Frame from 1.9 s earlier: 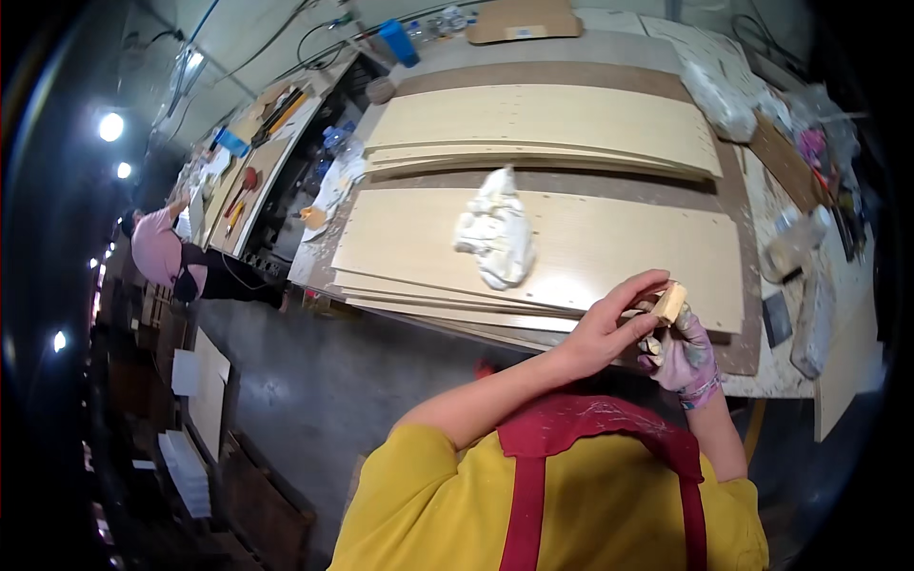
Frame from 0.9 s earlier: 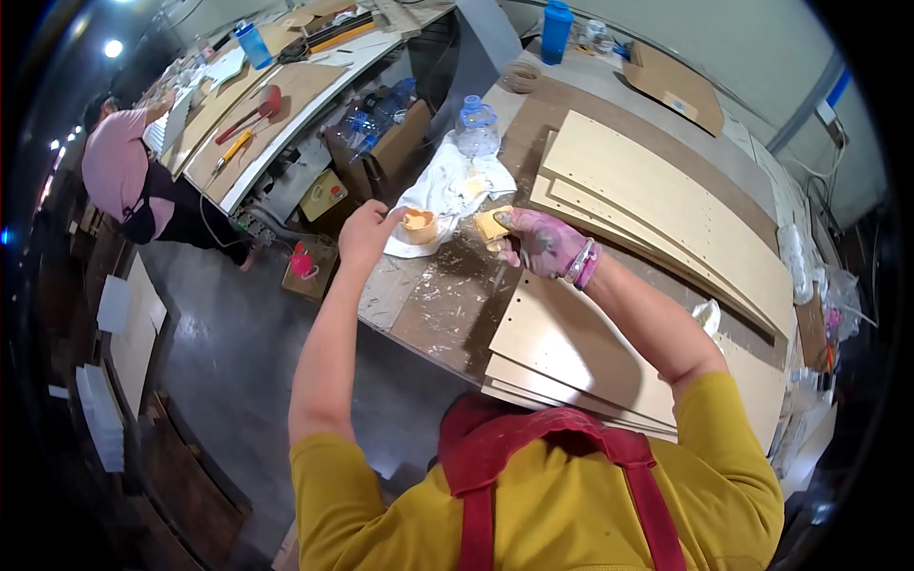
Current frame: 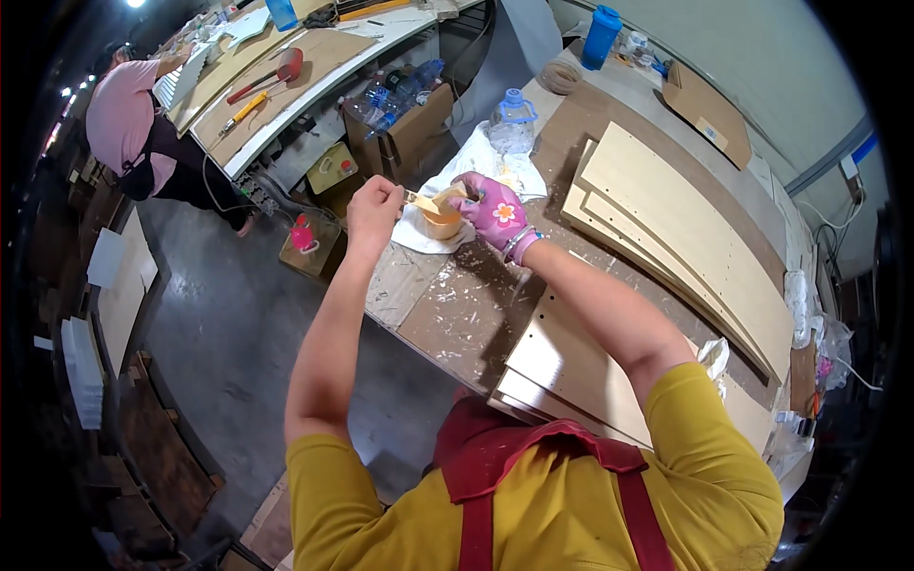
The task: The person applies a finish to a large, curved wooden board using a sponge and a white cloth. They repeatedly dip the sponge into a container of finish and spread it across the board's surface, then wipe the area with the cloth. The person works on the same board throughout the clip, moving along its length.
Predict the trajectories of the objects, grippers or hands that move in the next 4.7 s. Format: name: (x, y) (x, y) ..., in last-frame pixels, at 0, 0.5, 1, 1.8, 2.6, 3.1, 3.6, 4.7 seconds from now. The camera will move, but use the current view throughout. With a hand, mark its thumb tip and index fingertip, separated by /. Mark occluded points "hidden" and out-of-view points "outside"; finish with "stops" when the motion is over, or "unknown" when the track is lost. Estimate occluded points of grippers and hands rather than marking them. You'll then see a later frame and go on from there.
yellow sponge: (450, 197) (458, 198) (457, 187) (455, 200) (453, 189) (475, 191) (462, 203) (735, 243)
small spatula: (421, 201) (424, 204) (430, 207) (427, 207) hidden hidden hidden (446, 214)
left hand: (399, 189)/(395, 199) (410, 193)/(401, 200) (424, 197)/(414, 201) (424, 196)/(413, 200) (436, 203)/(424, 204) (425, 196)/(416, 199) (430, 194)/(418, 195) (545, 260)/(544, 230)
right hand: (452, 199)/(457, 188) (467, 190)/(466, 191) (459, 182)/(466, 182) (460, 190)/(461, 188) (460, 179)/(461, 178) (492, 185)/(471, 182) (467, 191)/(467, 188) (751, 246)/(734, 238)

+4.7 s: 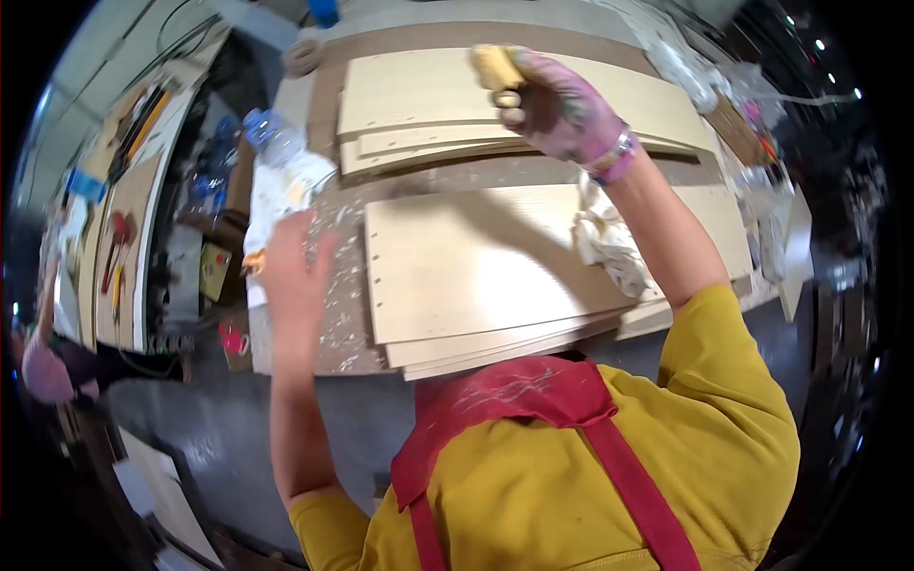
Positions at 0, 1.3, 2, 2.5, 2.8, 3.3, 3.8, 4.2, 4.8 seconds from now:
yellow sponge: (496, 67) (369, 176) (475, 163) hidden hidden hidden (727, 181) (731, 187) (751, 237)
crumpled white cloth: (607, 240) (489, 283) (494, 281) (492, 280) (504, 264) (640, 239) (633, 237) (632, 236) (625, 233)
long pale wooden board: (578, 254) (556, 246) (579, 251) (616, 245) (607, 246) (656, 237) (645, 232) (643, 234) (638, 239)
left hand: (333, 239)/(314, 217) (497, 289)/(476, 254) (485, 289)/(466, 255) (462, 285)/(439, 254) (476, 261)/(454, 235) (609, 235)/(599, 207) (607, 235)/(594, 209) (605, 234)/(593, 209) (598, 226)/(591, 203)
right hand: (516, 55)/(493, 64) (366, 194)/(365, 168) (475, 176)/(478, 157) (507, 177)/(507, 161) (646, 174)/(643, 167) (723, 183)/(721, 176) (727, 188)/(728, 176) (731, 187)/(734, 172) (762, 240)/(740, 219)

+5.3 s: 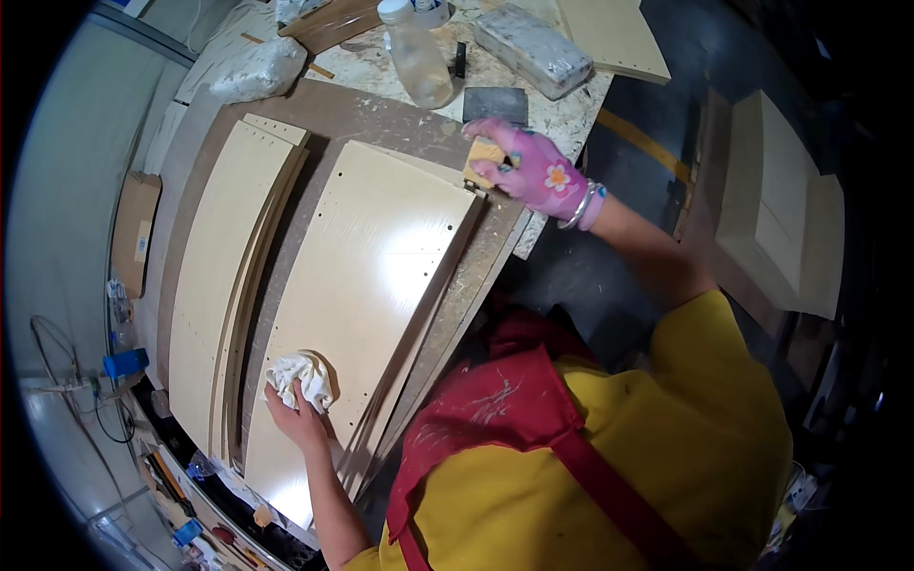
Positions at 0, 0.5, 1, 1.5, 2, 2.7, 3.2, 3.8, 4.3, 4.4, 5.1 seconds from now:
yellow sponge: (483, 161) (466, 170) (457, 171) (478, 174) (480, 170) (462, 169) (460, 169) (482, 193) (473, 230) (481, 214) (490, 186)
right hand: (479, 168)/(470, 136) (461, 182)/(451, 151) (456, 181)/(444, 149) (471, 179)/(473, 149) (477, 182)/(472, 150) (459, 176)/(454, 145) (455, 172)/(449, 140) (475, 203)/(475, 174) (468, 233)/(466, 205) (476, 217)/(478, 190) (484, 189)/(482, 157)

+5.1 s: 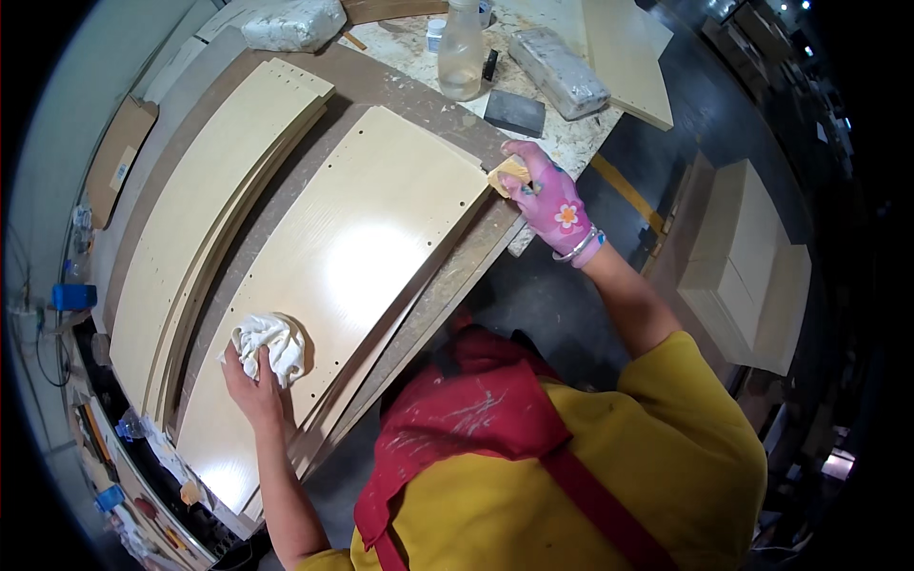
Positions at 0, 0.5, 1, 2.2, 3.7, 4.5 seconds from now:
yellow sponge: (508, 176) (470, 230) (489, 216) (415, 311) (508, 196) (500, 193)
crumpled white cloth: (269, 347) (207, 404) (214, 413) (216, 410) (305, 330) (306, 328)
left hand: (259, 351)/(238, 338) (200, 408)/(182, 403) (205, 416)/(189, 411) (210, 415)/(188, 408) (296, 333)/(280, 304) (297, 331)/(282, 302)
right hand: (502, 177)/(507, 148) (468, 233)/(470, 202) (483, 222)/(490, 196) (417, 316)/(413, 290) (501, 195)/(516, 174) (491, 197)/(504, 173)

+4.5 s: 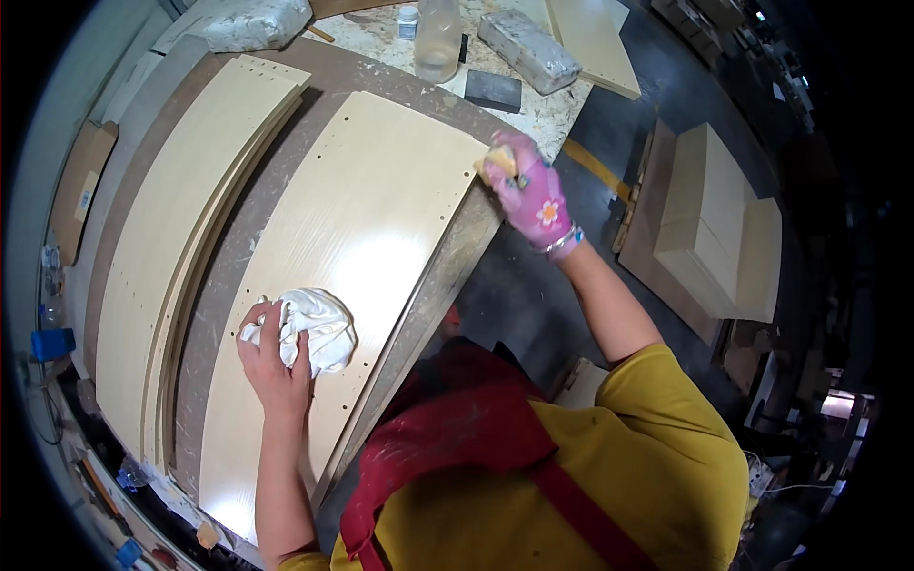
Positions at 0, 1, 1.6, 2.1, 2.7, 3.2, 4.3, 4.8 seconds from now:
yellow sponge: (497, 163) (462, 222) (408, 327) (371, 396) (358, 402) (339, 452) (299, 546) (299, 568)
crumpled white cloth: (308, 330) (310, 325) (238, 452) (232, 475) (229, 475) (231, 472) (227, 489) (227, 488)
long pale wooden board: (323, 297) (318, 311) (307, 313) (307, 313) (311, 321) (303, 343) (271, 446) (264, 470)
left hand: (299, 335)/(279, 305) (300, 327)/(280, 299) (230, 460)/(210, 443) (231, 485)/(210, 465) (244, 482)/(210, 468) (243, 480)/(212, 466) (228, 494)/(207, 479) (231, 492)/(210, 476)
right hand: (489, 167)/(498, 143) (454, 232)/(457, 205) (405, 339)/(397, 312) (377, 396)/(366, 388) (369, 411)/(361, 403) (344, 457)/(332, 442) (310, 551)/(291, 547) (313, 566)/(286, 566)

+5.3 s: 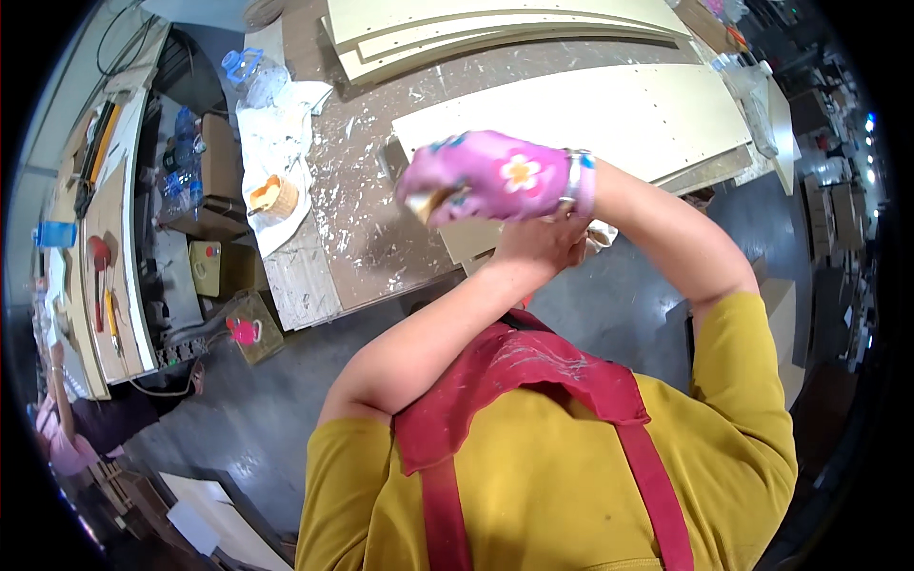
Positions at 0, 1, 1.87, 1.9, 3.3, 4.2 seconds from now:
yellow sponge: (426, 204) (372, 93) hidden hidden (562, 225) (486, 261)
crumpled white cloth: (597, 234) (564, 199) (493, 135) stops
long pale wooden board: (607, 136) (605, 130) (596, 146) (597, 144) (587, 150) (579, 150)
left hand: (570, 240)/(577, 220) (582, 241)/(599, 204) (498, 141)/(504, 102) (498, 141)/(504, 102) (485, 142)/(494, 101) (489, 142)/(499, 103)
right hand: (437, 218)/(405, 194) (366, 91)/(372, 95) (509, 263)/(509, 232) (522, 258)/(524, 227) (556, 241)/(564, 211) (483, 291)/(480, 248)

